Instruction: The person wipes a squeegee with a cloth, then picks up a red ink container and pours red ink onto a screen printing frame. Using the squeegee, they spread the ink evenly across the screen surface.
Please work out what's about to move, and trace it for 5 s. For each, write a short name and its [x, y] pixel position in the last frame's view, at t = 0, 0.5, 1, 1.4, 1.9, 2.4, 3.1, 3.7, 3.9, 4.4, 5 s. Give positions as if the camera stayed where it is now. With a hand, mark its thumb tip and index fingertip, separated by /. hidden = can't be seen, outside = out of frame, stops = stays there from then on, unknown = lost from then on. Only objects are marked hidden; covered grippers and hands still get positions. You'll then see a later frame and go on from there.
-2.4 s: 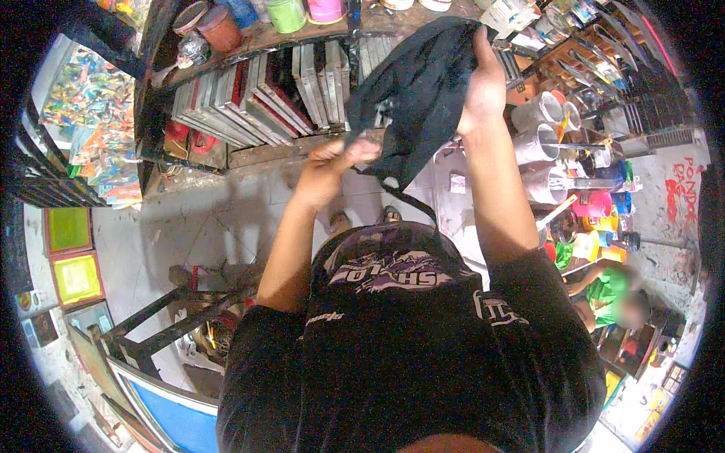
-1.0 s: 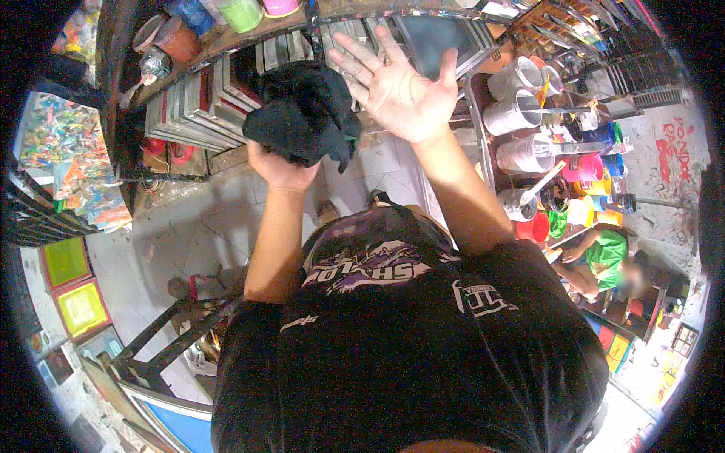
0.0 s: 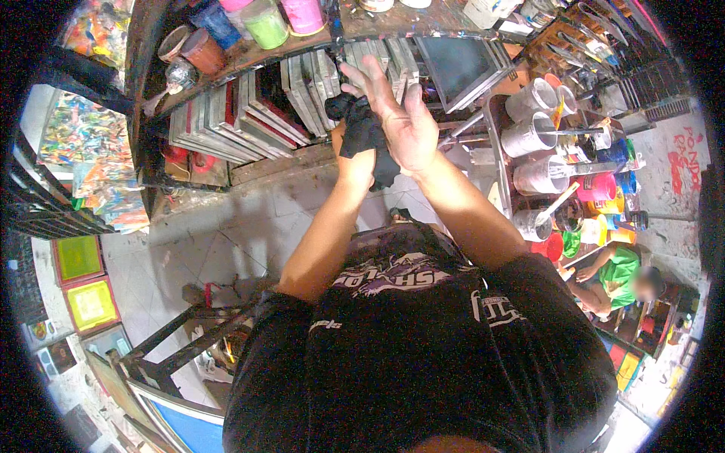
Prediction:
black cloth: [365, 134] [377, 130] [349, 127] [345, 127] [366, 122] [348, 109] [336, 142] [343, 129] [365, 166] [383, 90] [352, 67]
left hand: [373, 108]/[371, 96] [373, 96]/[373, 78] [354, 108]/[363, 100] [331, 128]/[333, 118] [362, 136]/[368, 113] [350, 111]/[350, 113] [324, 128]/[323, 113] [360, 128]/[349, 113] [356, 147]/[366, 138] [317, 173]/[317, 180] [312, 251]/[310, 247]

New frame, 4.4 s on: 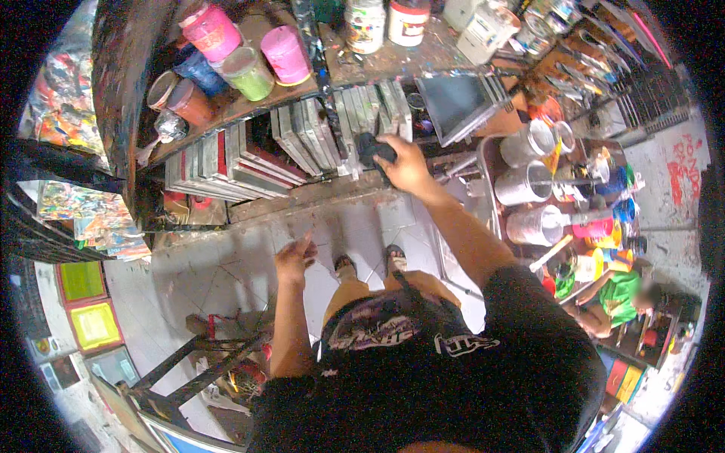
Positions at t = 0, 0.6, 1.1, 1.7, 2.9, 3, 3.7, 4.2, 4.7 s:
black cloth: [372, 151] [343, 113] stops
long metal spatula with teal handle: hidden hidden outside [304, 452] [395, 438] [434, 435] [514, 395] [463, 349] [585, 314]
left hand: [308, 237]/[310, 241] [308, 303]/[306, 297] [305, 338]/[300, 337] outside outside outside [459, 440]/[460, 428] [441, 415]/[442, 409] [474, 376]/[458, 355]
right hand: [375, 158]/[378, 139] [359, 149]/[355, 140] [353, 210]/[353, 207] [292, 300]/[287, 292] outside outside [547, 405]/[551, 397] [498, 388]/[488, 374] [542, 359]/[542, 353]

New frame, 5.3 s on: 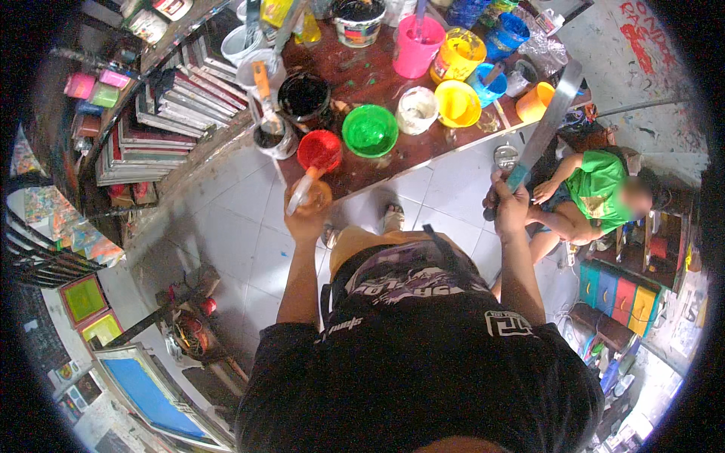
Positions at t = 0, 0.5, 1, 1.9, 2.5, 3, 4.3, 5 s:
long metal spatula with teal handle: [540, 138] [544, 120] [589, 172] [530, 98] [524, 101] [421, 88] [141, 176] [59, 250]
orange spray bottle: [309, 196] [360, 79] [365, 56] [374, 66] [374, 66] [374, 66] [374, 66] hidden
red ink container: [319, 152] [319, 152] [319, 152] [326, 149] [318, 173] [270, 230] [97, 296] [79, 281]
left hand: [327, 203]/[307, 188] [374, 85]/[350, 76] [370, 65]/[362, 58] [349, 160]/[293, 158] [342, 182]/[300, 183] [295, 225]/[265, 228] [93, 304]/[82, 280] [79, 279]/[80, 282]
right hand: [494, 176]/[494, 178] [501, 163]/[501, 162] [543, 198]/[544, 194] [507, 171]/[508, 163] [506, 174]/[508, 168] [441, 172]/[441, 166] [167, 196]/[170, 194] [73, 258]/[71, 255]

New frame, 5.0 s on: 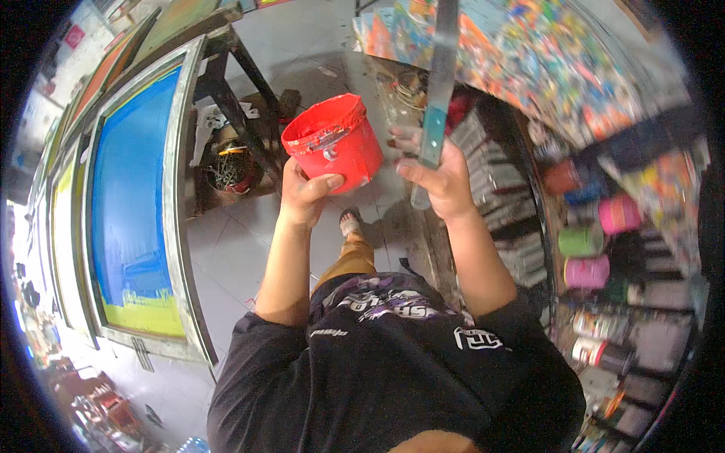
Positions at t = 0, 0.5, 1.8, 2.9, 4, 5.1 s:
long metal spatula with teal handle: [438, 96] outside outside outside outside outside
red ink container: [334, 144] [307, 29] outside outside outside outside
left hand: [339, 180]/[333, 138] [317, 54]/[304, 37] outside outside outside outside
right hand: [396, 167]/[406, 137] [323, 41]/[325, 23] outside outside outside outside

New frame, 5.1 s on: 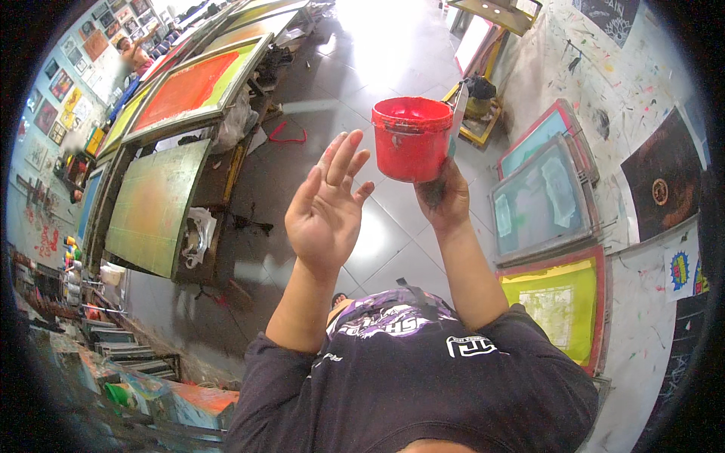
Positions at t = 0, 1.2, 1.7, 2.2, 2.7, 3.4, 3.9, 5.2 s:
long metal spatula with teal handle: [458, 120] [358, 57] [341, 54] [278, 43] [264, 56] [288, 25] [262, 41] [254, 40]
red ink container: [411, 138] [305, 113] [238, 111] [191, 116] [173, 138] [165, 127] [173, 128] [177, 129]
left hand: [310, 167]/[342, 135] [329, 131]/[303, 113] [258, 111]/[232, 114] [207, 108]/[186, 124] [192, 133]/[171, 144] [179, 123]/[160, 129] [189, 123]/[166, 132] [193, 124]/[171, 132]
right hand: [454, 164]/[436, 142] [353, 84]/[347, 92] [353, 77]/[353, 74] [300, 47]/[297, 40] [283, 51]/[277, 58] [298, 29]/[294, 24] [284, 34]/[276, 32] [276, 28]/[269, 30]

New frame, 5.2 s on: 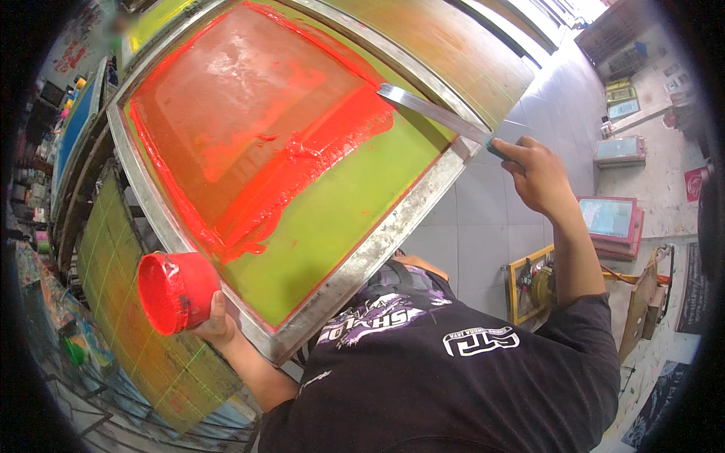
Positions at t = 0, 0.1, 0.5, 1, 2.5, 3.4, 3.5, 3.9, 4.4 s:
long metal spatula with teal handle: [453, 121] [449, 116] [428, 99] [407, 85] [344, 39] [354, 37] [354, 36] [358, 29] [364, 14]
red ink container: [179, 292] [181, 291] [183, 293] [184, 291] [192, 286] [189, 282] [189, 281] [191, 277] [177, 212]
left hand: [214, 292]/[168, 285] [215, 292]/[166, 285] [217, 293]/[170, 288] [221, 293]/[171, 287] [231, 290]/[180, 284] [228, 286]/[177, 280] [228, 286]/[177, 280] [228, 286]/[175, 278] [220, 233]/[169, 206]
right hand: [511, 165]/[497, 144] [506, 157]/[493, 138] [489, 137]/[474, 120] [465, 122]/[451, 104] [393, 57]/[379, 53] [404, 65]/[390, 47] [405, 63]/[390, 47] [406, 58]/[393, 41] [418, 44]/[406, 26]

